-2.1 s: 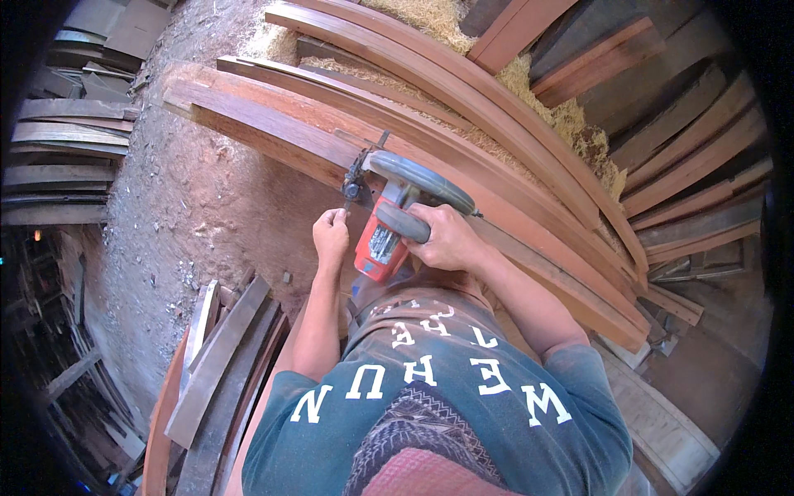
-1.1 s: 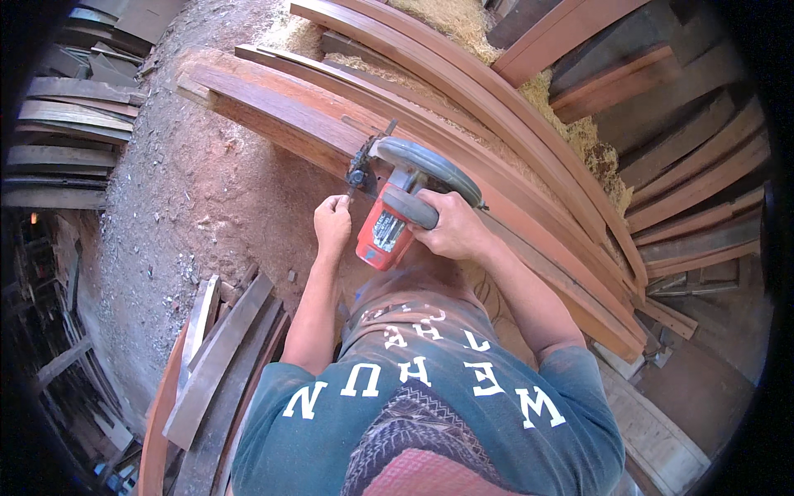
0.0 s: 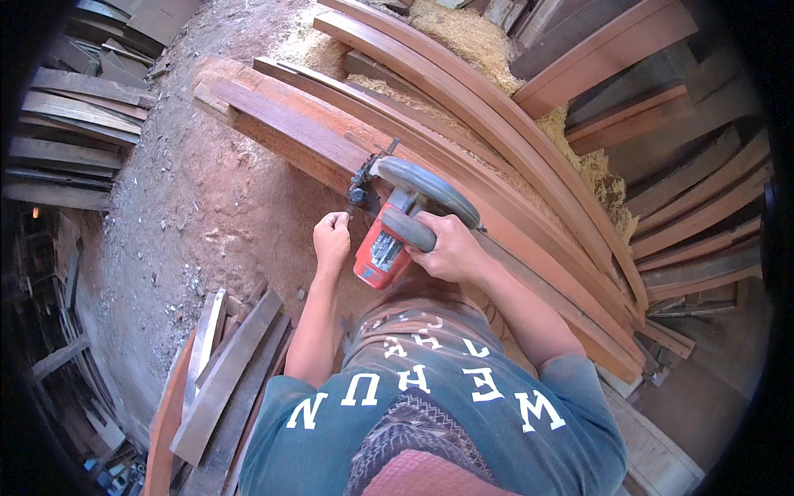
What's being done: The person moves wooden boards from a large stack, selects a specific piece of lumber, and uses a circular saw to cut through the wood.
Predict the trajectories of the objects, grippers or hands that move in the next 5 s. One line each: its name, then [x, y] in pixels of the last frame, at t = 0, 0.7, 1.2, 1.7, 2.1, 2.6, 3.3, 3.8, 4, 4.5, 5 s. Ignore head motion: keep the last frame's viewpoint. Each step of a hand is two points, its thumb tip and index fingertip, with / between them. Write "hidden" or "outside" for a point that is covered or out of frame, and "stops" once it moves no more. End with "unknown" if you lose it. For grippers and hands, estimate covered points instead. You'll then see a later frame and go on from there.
red and gray circular saw: [403, 215] [403, 215] [403, 215] [401, 213] [399, 214] [399, 216] [397, 215] [395, 212] [395, 211] [388, 205] [382, 201]
left hand: [343, 214]/[347, 217] [342, 211]/[346, 215] [341, 212]/[346, 216] [340, 212]/[344, 215] [339, 212]/[344, 216] [337, 211]/[343, 215] [335, 211]/[339, 213] [333, 208]/[337, 210] [333, 207]/[336, 209] [328, 201]/[330, 204] [324, 198]/[328, 201]
right hand: [413, 249]/[409, 231] [413, 247]/[411, 230] [412, 248]/[409, 230] [412, 249]/[408, 231] [412, 249]/[409, 234] [413, 251]/[410, 236] [412, 251]/[408, 236] [410, 250]/[410, 236] [409, 248]/[408, 236] [402, 242]/[401, 225] [397, 237]/[395, 224]

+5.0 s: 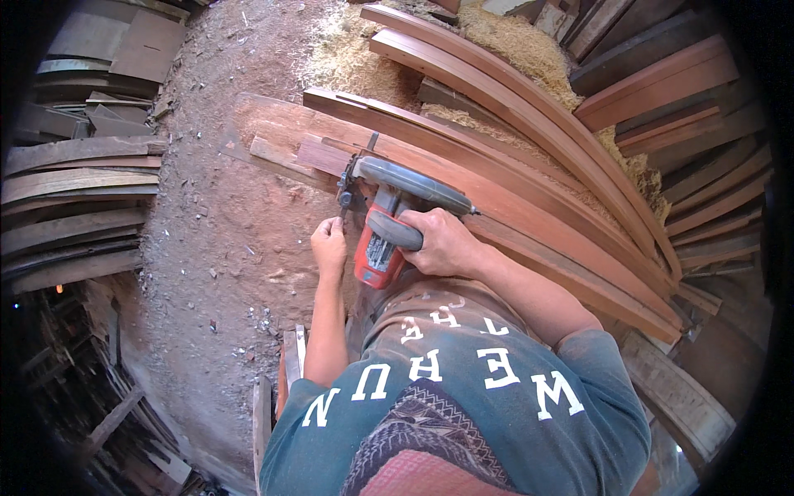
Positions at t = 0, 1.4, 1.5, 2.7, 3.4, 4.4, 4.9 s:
red and gray circular saw: [392, 212] [370, 208] [367, 207] [345, 189] [383, 174] [615, 391] [637, 383]
long thin wood strip: hidden [493, 217] [493, 217] [493, 217] [493, 217] [592, 258] [590, 248]
left hand: [337, 218]/[343, 221] [319, 211]/[325, 214] [316, 210]/[322, 213] [300, 197]/[307, 200] [266, 169]/[268, 168] [547, 243]/[556, 228] [532, 205]/[533, 198]
right hand: [407, 249]/[404, 235] [383, 244]/[383, 230] [380, 241]/[381, 228] [359, 218]/[358, 203] [376, 212]/[378, 190] [611, 403]/[615, 399] [635, 394]/[636, 393]

